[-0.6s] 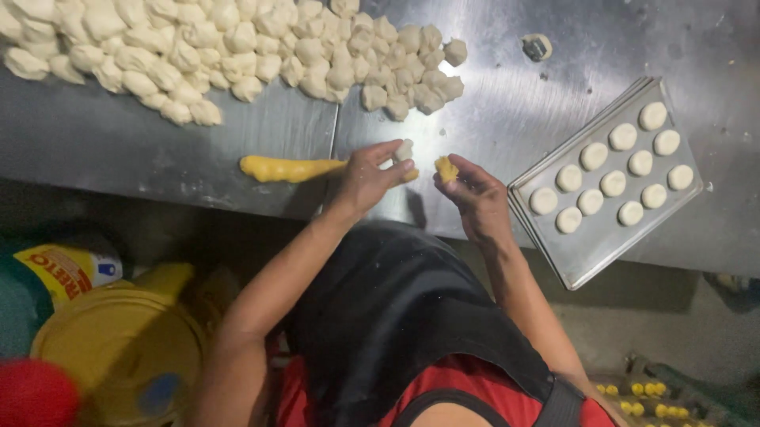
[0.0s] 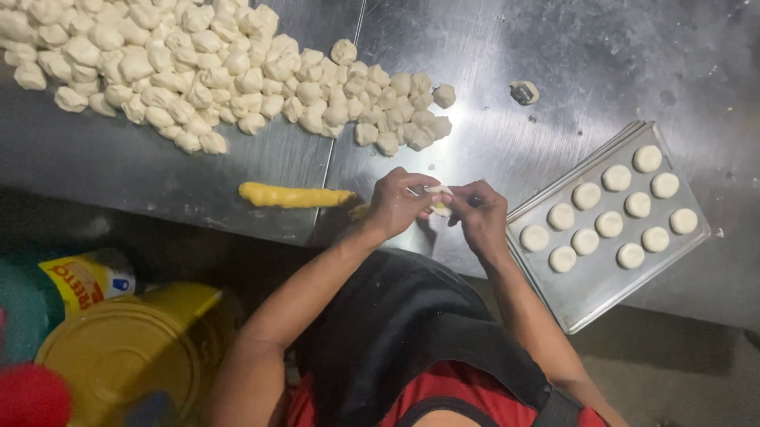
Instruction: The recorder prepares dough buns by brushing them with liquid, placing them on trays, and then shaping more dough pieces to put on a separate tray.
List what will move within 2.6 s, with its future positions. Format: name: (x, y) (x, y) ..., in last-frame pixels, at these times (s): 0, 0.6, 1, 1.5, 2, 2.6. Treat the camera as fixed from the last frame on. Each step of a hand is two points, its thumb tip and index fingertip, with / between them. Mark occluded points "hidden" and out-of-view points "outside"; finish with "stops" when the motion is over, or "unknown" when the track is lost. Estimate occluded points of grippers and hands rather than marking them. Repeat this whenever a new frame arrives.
white dough bun: (441, 199) (470, 214) (487, 231) (476, 200) (464, 203) (529, 253)
white dough piece: (444, 95) (444, 95) (444, 95) (463, 130) (348, 177) (414, 199)
left hand: (441, 195)/(438, 184) (465, 208)/(470, 198) (458, 133)/(470, 117) (470, 133)/(471, 119) (355, 183)/(351, 168) (432, 202)/(431, 175)
right hand: (444, 196)/(446, 189) (478, 224)/(476, 209) (491, 230)/(485, 223) (479, 199)/(480, 196) (457, 161)/(488, 133) (536, 260)/(540, 250)

